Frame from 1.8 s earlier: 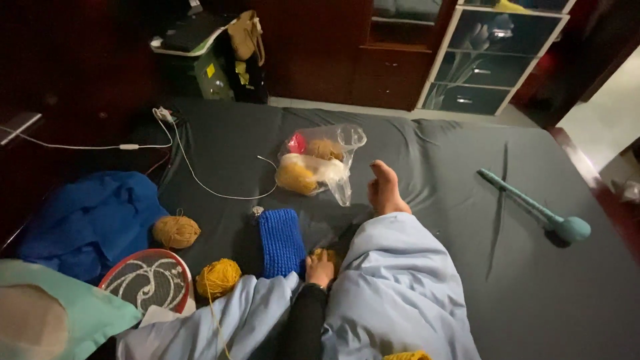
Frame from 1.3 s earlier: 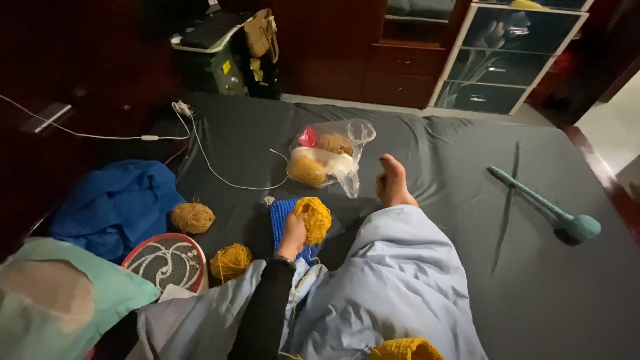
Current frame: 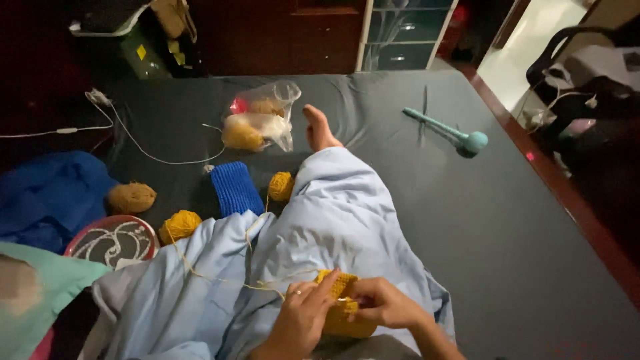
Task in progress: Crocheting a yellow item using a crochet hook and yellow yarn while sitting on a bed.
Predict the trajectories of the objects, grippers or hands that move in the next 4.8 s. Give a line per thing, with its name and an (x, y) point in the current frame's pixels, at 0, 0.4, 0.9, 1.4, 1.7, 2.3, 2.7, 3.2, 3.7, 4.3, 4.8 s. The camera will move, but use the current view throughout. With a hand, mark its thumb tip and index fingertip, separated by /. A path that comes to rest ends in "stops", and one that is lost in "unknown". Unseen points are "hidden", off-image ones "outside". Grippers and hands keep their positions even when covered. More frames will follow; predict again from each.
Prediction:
yellow crochet piece: (343, 305) (328, 286) (322, 290) (330, 320) (328, 321) (328, 314) (328, 299) (336, 319) (340, 299) (341, 304) (333, 339)
metal crochet hook: (347, 299) (342, 288) (335, 300) (340, 302) (339, 302) (334, 311) (334, 310) (335, 308) (355, 318) (346, 310) (351, 309)
left hand: (332, 299)/(336, 272) (318, 305)/(325, 286) (315, 320)/(312, 293) (329, 316)/(325, 315) (327, 318)/(334, 282) (327, 321)/(331, 307) (337, 315)/(345, 287) (337, 321)/(320, 320) (338, 321)/(354, 291) (343, 323)/(348, 298) (319, 324)/(307, 313)
right hand: (348, 320)/(360, 309) (341, 298)/(355, 298) (334, 311)/(346, 304) (350, 305)/(336, 288) (347, 306)/(334, 298) (372, 307)/(342, 308) (379, 325)/(347, 305) (359, 318)/(352, 317) (367, 325)/(354, 307) (362, 321)/(353, 312) (375, 312)/(364, 308)

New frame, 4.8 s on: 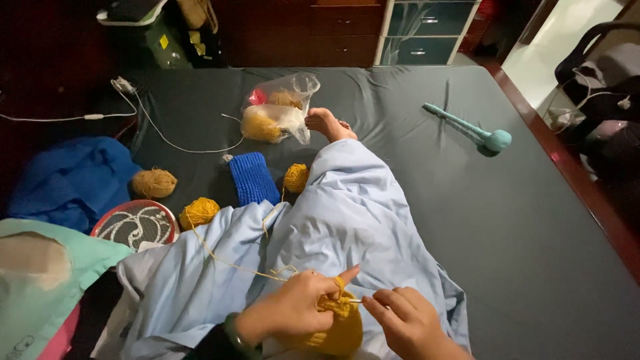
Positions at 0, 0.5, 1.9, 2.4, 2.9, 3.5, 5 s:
yellow crochet piece: (337, 325) (315, 333) (334, 281) (347, 298) (354, 291) (343, 309) (322, 323)
metal crochet hook: (355, 301) (357, 314) (352, 294) (350, 295) (361, 309) (359, 302) (357, 308)
left hand: (324, 314)/(312, 303) (320, 318)/(326, 311) (340, 301)/(362, 276) (349, 301)/(341, 299) (344, 307)/(364, 282) (335, 312)/(351, 296) (335, 315)/(328, 312)
right hand: (379, 305)/(368, 300) (382, 315)/(372, 312) (391, 309)/(354, 295) (362, 301)/(358, 299) (376, 317)/(361, 294) (376, 308)/(371, 303) (377, 315)/(369, 306)

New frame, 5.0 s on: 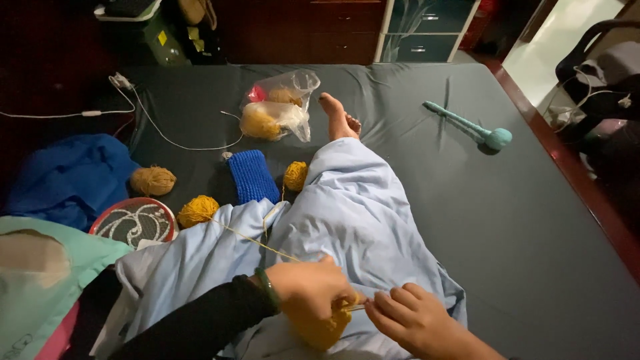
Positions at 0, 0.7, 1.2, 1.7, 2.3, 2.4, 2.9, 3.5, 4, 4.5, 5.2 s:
yellow crochet piece: (322, 322) (328, 322) (330, 324) (325, 333) (337, 287) (330, 272) (341, 309) (345, 283) (339, 294) (312, 318) (322, 315)
metal crochet hook: (357, 307) (371, 312) (378, 321) (357, 309) (353, 300) (354, 294) (352, 297) (353, 304) (342, 301) (346, 297) (363, 307)
left hand: (335, 314)/(328, 311) (337, 311)/(340, 314) (335, 319)/(362, 322) (335, 322)/(362, 317) (340, 300)/(362, 275) (348, 301)/(364, 273) (349, 299)/(346, 296) (341, 309)/(366, 277) (342, 313)/(346, 263) (312, 307)/(311, 299) (337, 306)/(377, 301)
right hand: (378, 314)/(370, 306) (393, 311)/(384, 312) (394, 321)/(391, 319) (370, 315)/(356, 307) (390, 312)/(360, 301) (387, 310)/(360, 295) (361, 301)/(359, 294) (368, 313)/(355, 293) (358, 318)/(351, 301) (360, 300)/(359, 296) (378, 310)/(378, 311)

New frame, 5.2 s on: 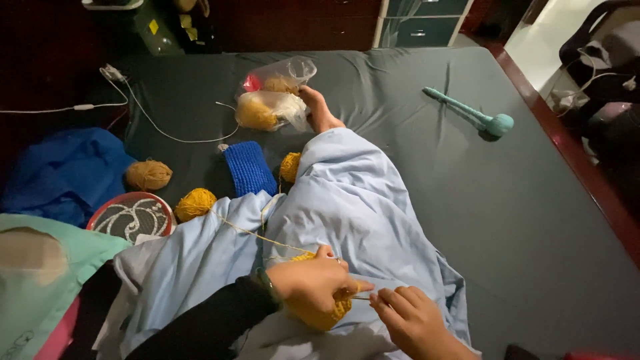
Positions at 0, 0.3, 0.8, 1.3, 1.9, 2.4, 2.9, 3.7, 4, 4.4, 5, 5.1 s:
yellow crochet piece: (320, 307) (326, 308) (326, 319) (334, 292) (329, 265) (335, 306) (340, 275) (320, 320) (305, 311) (319, 314) stops
metal crochet hook: (361, 298) (371, 307) (361, 299) (347, 307) (352, 300) (355, 293) (360, 299) (359, 302) (351, 306) (364, 313) stops
left hand: (335, 297)/(375, 292) (338, 305)/(380, 302) (343, 315)/(357, 310) (332, 311)/(354, 295) (348, 295)/(363, 268) (340, 302)/(323, 297) (352, 307)/(351, 311) (329, 309)/(325, 298) (316, 292)/(377, 277) (336, 300)/(361, 307) (337, 314)/(391, 301) (337, 314)/(391, 300)
right hand: (376, 300)/(376, 302) (392, 308)/(386, 309) (371, 308)/(364, 293) (376, 308)/(357, 307) (372, 311)/(358, 293) (371, 302)/(364, 295) (367, 303)/(356, 295) (382, 307)/(371, 301) (369, 308)/(361, 303) (388, 310)/(374, 312) stops

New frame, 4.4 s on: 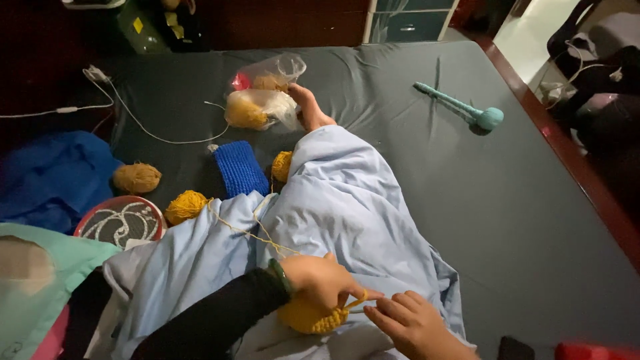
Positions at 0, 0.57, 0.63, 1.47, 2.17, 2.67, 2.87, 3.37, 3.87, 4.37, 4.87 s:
yellow crochet piece: (313, 314) (314, 317) (313, 316) (314, 317) (340, 285) (337, 262) (335, 256) (339, 296) (355, 273) (336, 311) (314, 311)
metal crochet hook: (358, 311) (360, 314) (360, 313) (357, 301) (350, 293) (348, 288) (350, 291) (354, 299) (355, 299) (356, 298) (351, 298)
left hand: (329, 300)/(355, 306) (330, 313)/(385, 298) (330, 314)/(384, 297) (332, 310)/(331, 298) (341, 295)/(362, 266) (338, 302)/(361, 265) (342, 305)/(359, 264) (338, 308)/(345, 253) (339, 310)/(369, 278) (334, 309)/(322, 307) (320, 309)/(319, 298)
right hand: (382, 308)/(368, 311) (380, 310)/(372, 311) (382, 309)/(372, 310) (366, 306)/(347, 292) (382, 302)/(354, 291) (381, 308)/(354, 291) (359, 305)/(350, 296) (367, 306)/(360, 301) (377, 321)/(353, 296) (368, 304)/(366, 293) (373, 303)/(363, 299)

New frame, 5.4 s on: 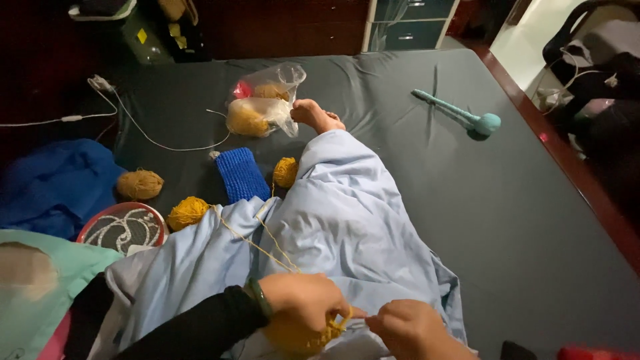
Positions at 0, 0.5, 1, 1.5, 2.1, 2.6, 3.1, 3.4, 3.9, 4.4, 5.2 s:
yellow crochet piece: (303, 332) (304, 334) (323, 285) (336, 286) (333, 291) (333, 287) (334, 305) (331, 287) (313, 329) (318, 333) (330, 335)
metal crochet hook: (357, 321) (339, 311) (342, 304) (355, 296) (356, 310) (345, 299) (357, 306) (358, 300) (355, 307) (373, 317) (351, 310)
left hand: (318, 322)/(330, 326) (328, 328)/(352, 318) (336, 310)/(356, 287) (351, 300)/(347, 262) (337, 309)/(358, 282) (338, 313)/(344, 258) (335, 314)/(360, 263) (345, 304)/(345, 248) (321, 324)/(324, 308) (334, 325)/(381, 311) (343, 330)/(345, 318)
right hand: (371, 321)/(374, 327) (364, 320)/(347, 311) (386, 314)/(351, 307) (363, 298)/(367, 295) (370, 317)/(363, 308) (365, 313)/(352, 300) (366, 313)/(366, 303) (363, 304)/(374, 298) (372, 312)/(367, 306) (401, 319)/(392, 317) (374, 321)/(360, 310)

